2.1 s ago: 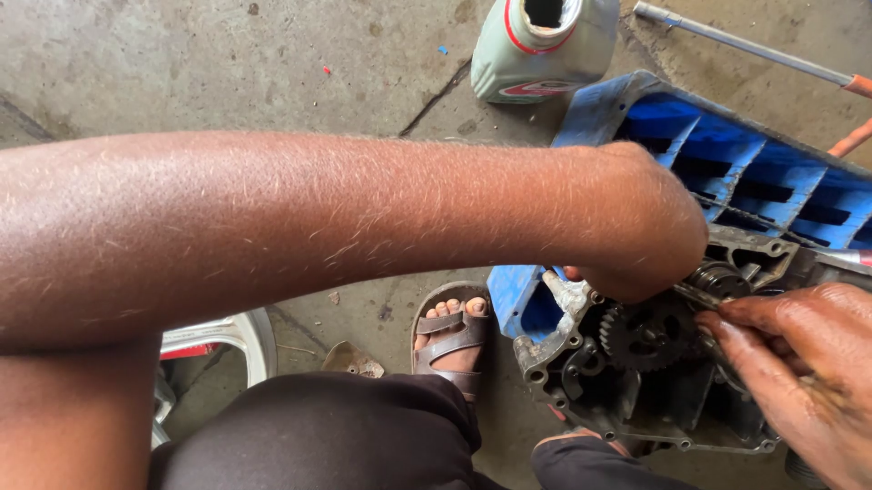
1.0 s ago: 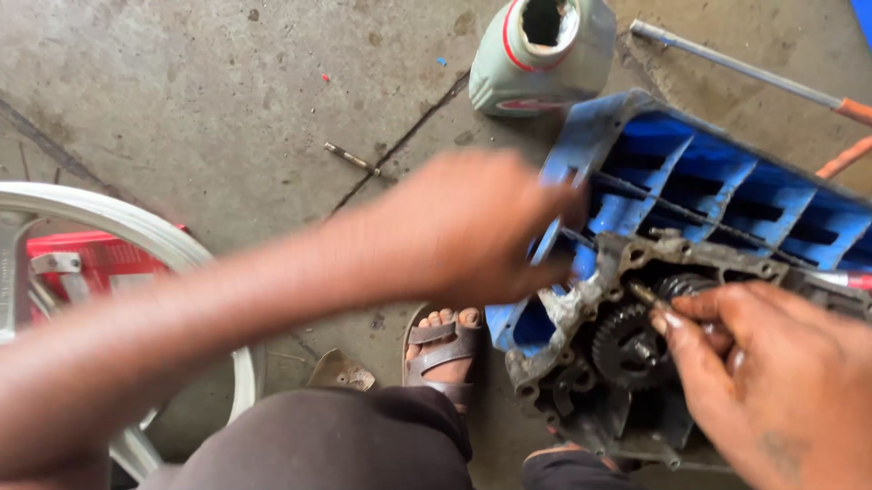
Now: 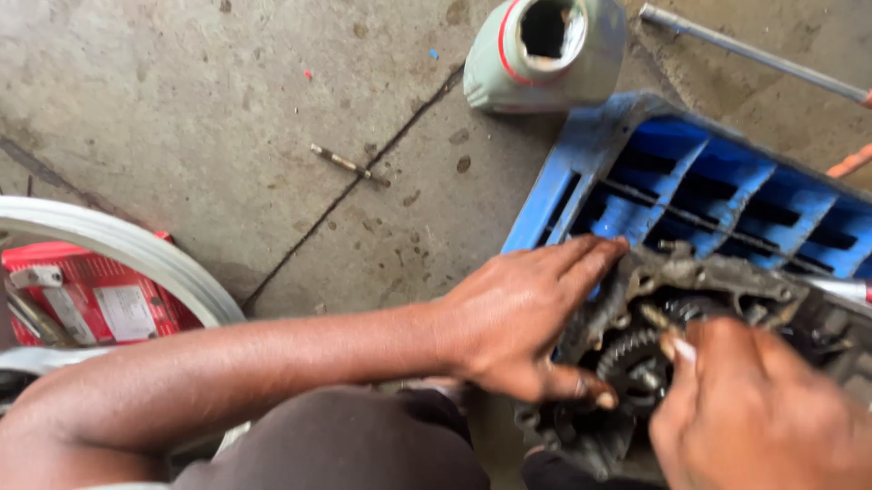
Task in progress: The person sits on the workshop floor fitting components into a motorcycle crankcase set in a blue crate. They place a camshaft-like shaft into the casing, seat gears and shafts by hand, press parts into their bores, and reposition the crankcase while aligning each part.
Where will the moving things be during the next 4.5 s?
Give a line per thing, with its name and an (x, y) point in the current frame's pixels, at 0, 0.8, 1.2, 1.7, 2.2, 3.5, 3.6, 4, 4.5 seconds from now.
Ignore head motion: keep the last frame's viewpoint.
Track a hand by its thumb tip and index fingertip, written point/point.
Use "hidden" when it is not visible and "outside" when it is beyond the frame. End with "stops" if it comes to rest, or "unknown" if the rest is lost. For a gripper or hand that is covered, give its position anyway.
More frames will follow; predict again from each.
grey metal crankcase half: (695, 367) (707, 442) (732, 488) (748, 453) (710, 381) (690, 344) (691, 348) (704, 358) (713, 385)
grooved cylindrical gear shift drum: (702, 312) (702, 312) (702, 312) (702, 345) (679, 333) (724, 390) (725, 383) (723, 365) (735, 369)
short steel shift fork rod: (659, 321) (642, 362) (652, 354) (667, 343) (682, 331) (682, 331) (682, 331) (682, 331) (689, 374)
left hand: (598, 402)/(617, 232) (604, 423)/(617, 256) (592, 426)/(633, 268) (648, 383)/(684, 350) (652, 370)/(646, 329) (657, 375)/(644, 259) (655, 372)/(652, 268) (655, 361)/(662, 267) (656, 375)/(646, 261)
right hand: (682, 354)/(698, 352) (668, 379)/(670, 367) (727, 353)/(723, 290) (754, 399)/(758, 330) (660, 377)/(694, 304) (737, 432)/(751, 380) (737, 425)/(747, 376) (727, 400)/(764, 375) (720, 416)/(762, 395)

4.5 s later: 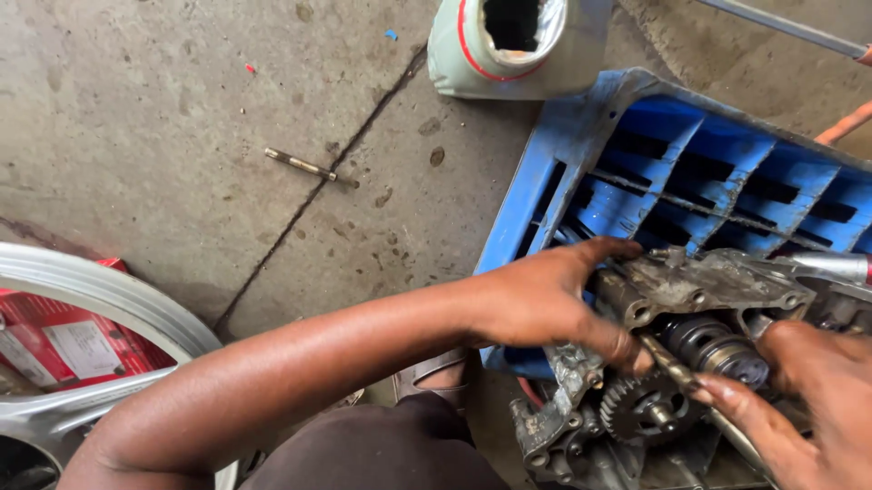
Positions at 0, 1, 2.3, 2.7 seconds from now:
grey metal crankcase half: (695, 374) (696, 373) (742, 375) (715, 330)
grooved cylindrical gear shift drum: (719, 353) (719, 353) (666, 302) (636, 257)
left hand: (638, 368)/(630, 247) (639, 374)/(626, 245) (706, 324)/(603, 235) (721, 274)/(563, 251)
right hand: (712, 392)/(753, 367) (756, 351)/(772, 248) unknown

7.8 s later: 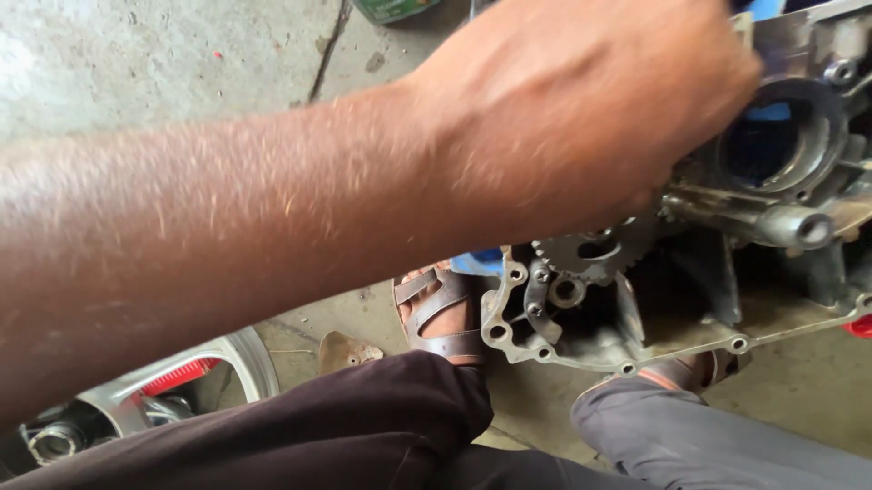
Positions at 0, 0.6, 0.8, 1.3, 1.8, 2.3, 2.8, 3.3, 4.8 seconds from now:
grey metal crankcase half: (695, 225) (699, 214) (758, 201) (655, 189) (782, 136) (744, 136) (701, 103) (728, 105) (709, 123)
grooved cylindrical gear shift drum: hidden (640, 139) (666, 137) (641, 100) (758, 10) (714, 44) (706, 31) (717, 69) (717, 69)
left hand: (627, 127)/(659, 109) (593, 194)/(617, 92) (630, 194)/(648, 89) (629, 164)/(610, 77) (631, 73)/(687, 0) (639, 94)/(670, 65) (606, 86)/(635, 33) (574, 147)/(580, 21) (560, 138)/(620, 106)

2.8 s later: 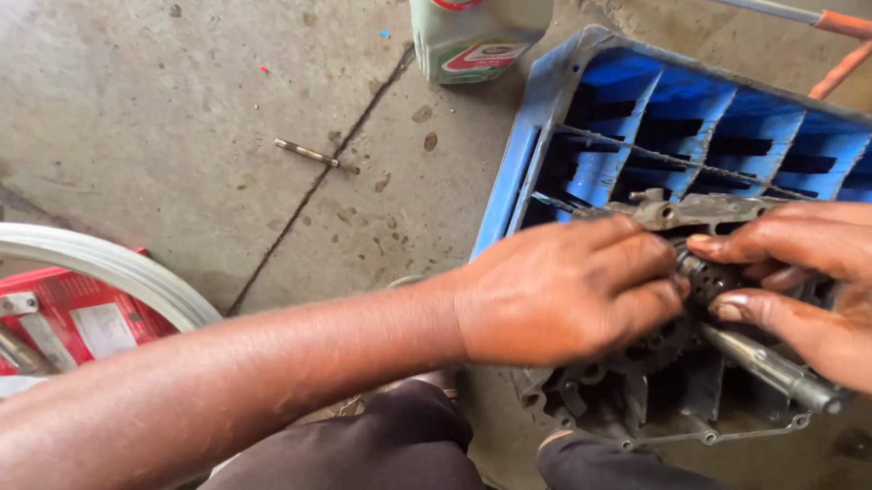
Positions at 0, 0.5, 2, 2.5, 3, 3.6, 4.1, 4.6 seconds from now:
grey metal crankcase half: (695, 327) (711, 327) (690, 325) (736, 319) stops
grooved cylindrical gear shift drum: (706, 275) (713, 309) (713, 309) (713, 309) (737, 291) (753, 286) (729, 287) (695, 298)
short steel shift fork rod: hidden (662, 315) hidden hidden hidden outside outside (786, 368)
left hand: (636, 315)/(668, 288) (598, 349)/(600, 217) (593, 348)/(620, 288) (577, 309)/(598, 239) (620, 353)/(626, 332) (687, 299)/(670, 297) (658, 270)/(644, 264) (602, 325)/(605, 190)
right hand: (716, 303)/(696, 242) (771, 447)/(788, 403) unknown

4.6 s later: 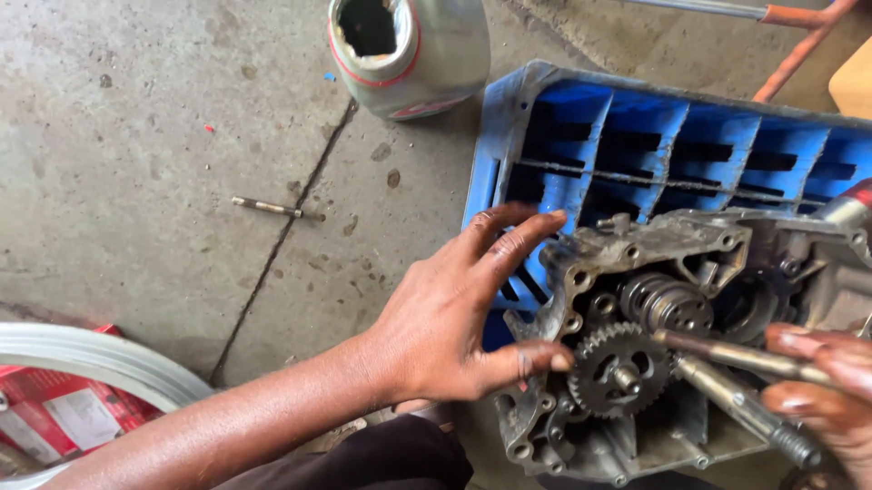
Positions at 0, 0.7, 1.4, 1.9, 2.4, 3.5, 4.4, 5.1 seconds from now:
grey metal crankcase half: (688, 347) (655, 360) (649, 359) (640, 366) (646, 364) (672, 361) (669, 357) (684, 323)
short steel shift fork rod: (743, 357) (669, 361) (625, 334) (624, 358) (613, 339) (603, 323) hidden hidden
left hand: (561, 362)/(551, 218) (556, 437)/(575, 321) (534, 421)/(584, 256) (530, 417)/(548, 249) (542, 412)/(570, 266) (612, 423)/(535, 253) (580, 434)/(548, 255) (584, 400)/(565, 224)
right hand: (801, 384)/(814, 352) (738, 442)/(711, 395) (652, 369)/(654, 355) (650, 397)/(658, 360) (636, 386)/(643, 353) (628, 338)/(616, 242) (657, 324)/(656, 305) (629, 317)/(638, 298)

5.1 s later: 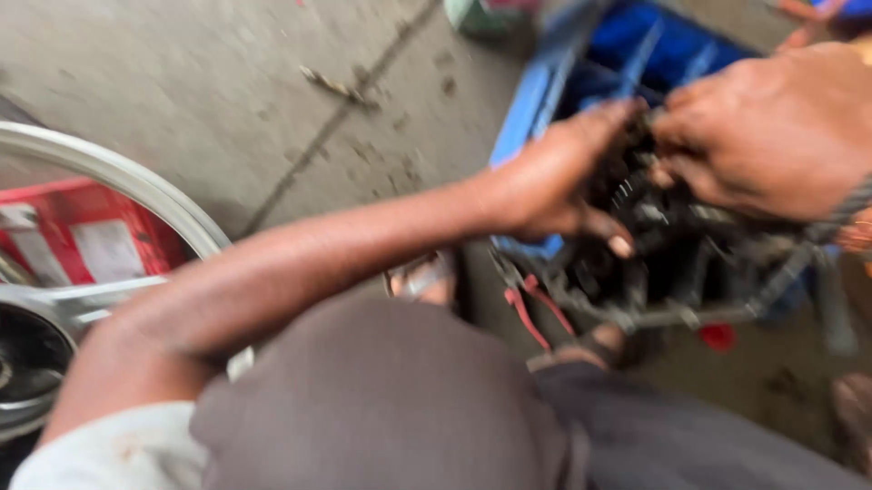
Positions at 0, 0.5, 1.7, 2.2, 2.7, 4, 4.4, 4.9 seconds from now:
grey metal crankcase half: (695, 231) (685, 267) (700, 231) (654, 259) stops
short steel shift fork rod: (338, 88) (338, 88) (338, 88) (338, 88) (318, 55) (645, 357) (628, 366) (595, 317)
left hand: (621, 256)/(641, 105) (633, 297)/(672, 117) (620, 268)/(623, 180) (416, 121)/(423, 81) (314, 75)/(319, 61) (747, 132)/(769, 102) (717, 183)/(718, 147) (636, 278)/(708, 196)
right hand: (672, 193)/(681, 180) (712, 228)/(691, 194) (734, 291)/(789, 218) unknown

